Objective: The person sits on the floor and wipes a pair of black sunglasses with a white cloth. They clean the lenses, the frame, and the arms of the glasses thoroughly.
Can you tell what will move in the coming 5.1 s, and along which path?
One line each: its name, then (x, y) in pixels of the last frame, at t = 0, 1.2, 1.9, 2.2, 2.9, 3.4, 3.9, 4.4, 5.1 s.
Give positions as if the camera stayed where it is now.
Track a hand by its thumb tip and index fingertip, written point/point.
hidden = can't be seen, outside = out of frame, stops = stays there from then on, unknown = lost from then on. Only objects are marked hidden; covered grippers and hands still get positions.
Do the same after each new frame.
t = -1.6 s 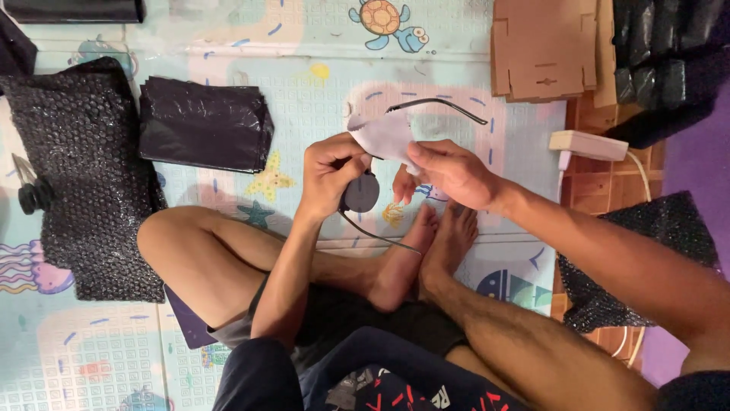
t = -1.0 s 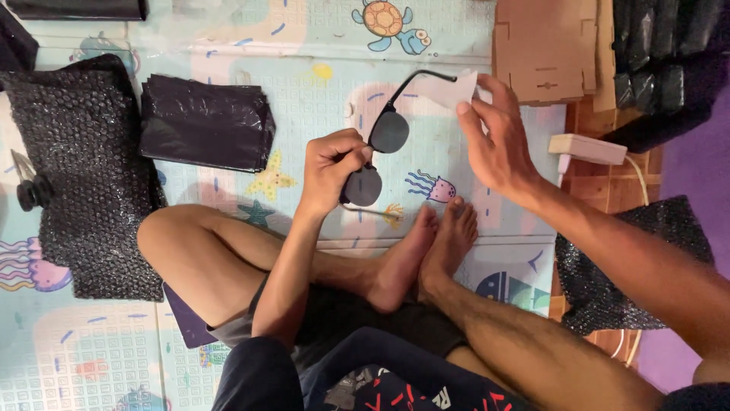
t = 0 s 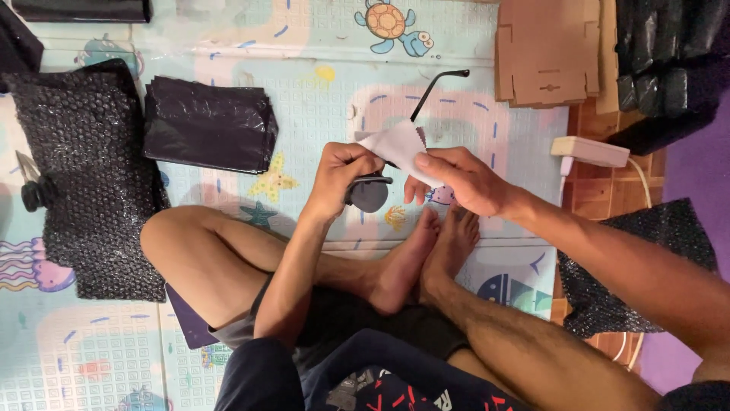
black sunglasses: (373, 185) (379, 181) (382, 176) (386, 171) (383, 158) (383, 161) (385, 168) (383, 169) (376, 182)
white cleaning cloth: (400, 148) (397, 139) (390, 136) (395, 120) (426, 146) (424, 120) (416, 122) (409, 121) (384, 140)
right hand: (418, 158)/(412, 196) (418, 164)/(427, 179) (423, 169)/(426, 162) (420, 160)/(418, 149) (442, 135)/(435, 172) (434, 141)/(447, 170) (416, 154)/(423, 159) (399, 159)/(397, 152) (407, 152)/(428, 183)

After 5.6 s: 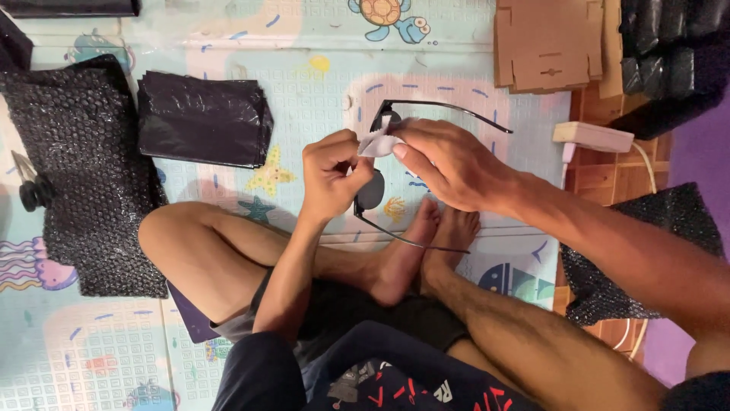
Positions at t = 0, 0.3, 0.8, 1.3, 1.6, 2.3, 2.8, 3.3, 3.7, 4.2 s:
black sunglasses: (371, 177) (361, 174) (369, 163) (359, 175) (369, 179) (370, 164) (362, 200) (376, 180) (371, 185) (366, 181)
white cleaning cloth: (380, 139) (386, 137) (394, 125) (379, 143) (403, 147) (427, 91) (383, 155) (382, 118) (375, 133) (385, 139)
left hand: (369, 153)/(355, 175) (363, 149)/(351, 172) (369, 150)/(357, 175) (363, 152)/(354, 170) (374, 156)/(362, 176) (367, 159)/(363, 177) (379, 164)/(365, 182) (381, 159)/(365, 182) (369, 160)/(362, 178) (373, 158)/(367, 173)
right hand: (395, 143)/(394, 159) (410, 157)/(397, 143) (420, 140)/(400, 118) (411, 154)/(374, 152) (426, 135)/(412, 161) (450, 101)/(441, 127) (410, 185)/(371, 160) (426, 139)/(386, 109) (403, 168)/(367, 151) (417, 142)/(403, 188)

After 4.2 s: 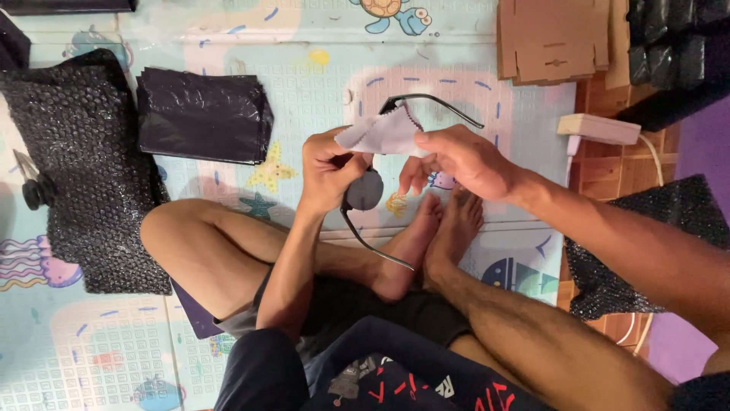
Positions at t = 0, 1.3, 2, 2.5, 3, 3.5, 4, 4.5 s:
black sunglasses: (366, 177) (380, 186) (368, 160) (370, 172) (368, 182) (363, 143) (367, 114) (370, 120)
white cleaning cloth: (384, 134) (383, 129) (434, 85) (404, 121) (379, 137) (437, 121) (499, 105) (406, 132)
left hand: (373, 154)/(367, 169) (385, 162)/(377, 182) (365, 151)/(360, 174) (374, 159)/(366, 179) (373, 159)/(361, 175) (358, 136)/(367, 153) (363, 124)/(367, 133) (363, 127)/(373, 130)
right hand: (417, 137)/(404, 184) (430, 154)/(419, 143) (475, 91)/(459, 128) (427, 151)/(394, 119) (416, 136)/(394, 190) (445, 130)/(445, 150) (475, 96)/(480, 100) (419, 160)/(429, 163)

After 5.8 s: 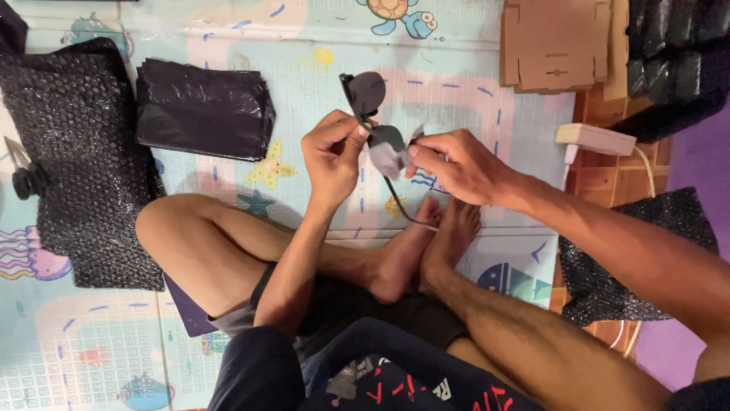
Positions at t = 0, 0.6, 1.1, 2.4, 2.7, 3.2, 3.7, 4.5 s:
white cleaning cloth: (391, 156) (439, 114) (410, 146) (419, 146) (423, 186) (427, 93) (389, 149) (377, 162)
left hand: (367, 120)/(376, 124) (356, 122)/(367, 122) (373, 124)/(381, 131) (380, 130)/(387, 129) (367, 121)/(376, 121) (364, 125)/(374, 126) (372, 139)/(380, 154) (364, 121)/(372, 125)
right hand: (413, 153)/(411, 179) (434, 132)/(433, 89) (406, 161)/(423, 152) (414, 129)/(446, 147) (415, 167)/(442, 173) (447, 132)/(456, 71) (413, 192)/(399, 141) (423, 175)/(396, 139)

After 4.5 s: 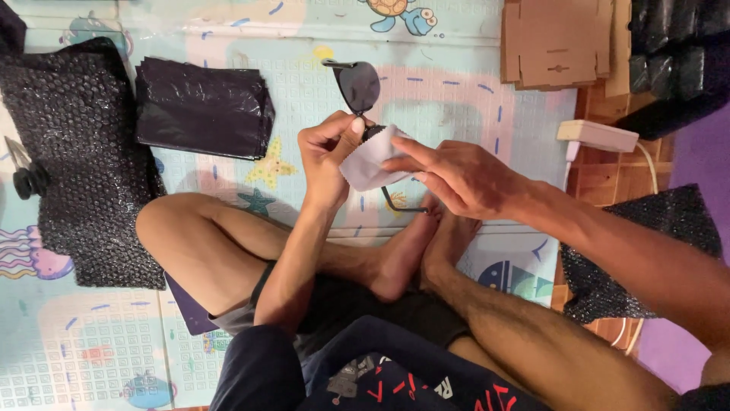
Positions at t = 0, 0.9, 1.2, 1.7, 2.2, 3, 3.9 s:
black sunglasses: (365, 116) (369, 120) (375, 129) (373, 130) (369, 125) (371, 126) (376, 128)
white cleaning cloth: (376, 160) (404, 137) (396, 149) (398, 147) (400, 148) (395, 161) (398, 151)
left hand: (363, 118)/(371, 122) (362, 125)/(371, 130) (371, 131)/(378, 141) (370, 129)/(379, 137) (364, 127)/(374, 131) (367, 126)/(376, 131) (372, 131)/(382, 136)
right hand: (422, 173)/(395, 136) (427, 157)/(402, 143) (441, 153)/(389, 150) (438, 155)/(391, 151) (438, 155)/(393, 147) (437, 167)/(383, 167) (448, 159)/(386, 146)

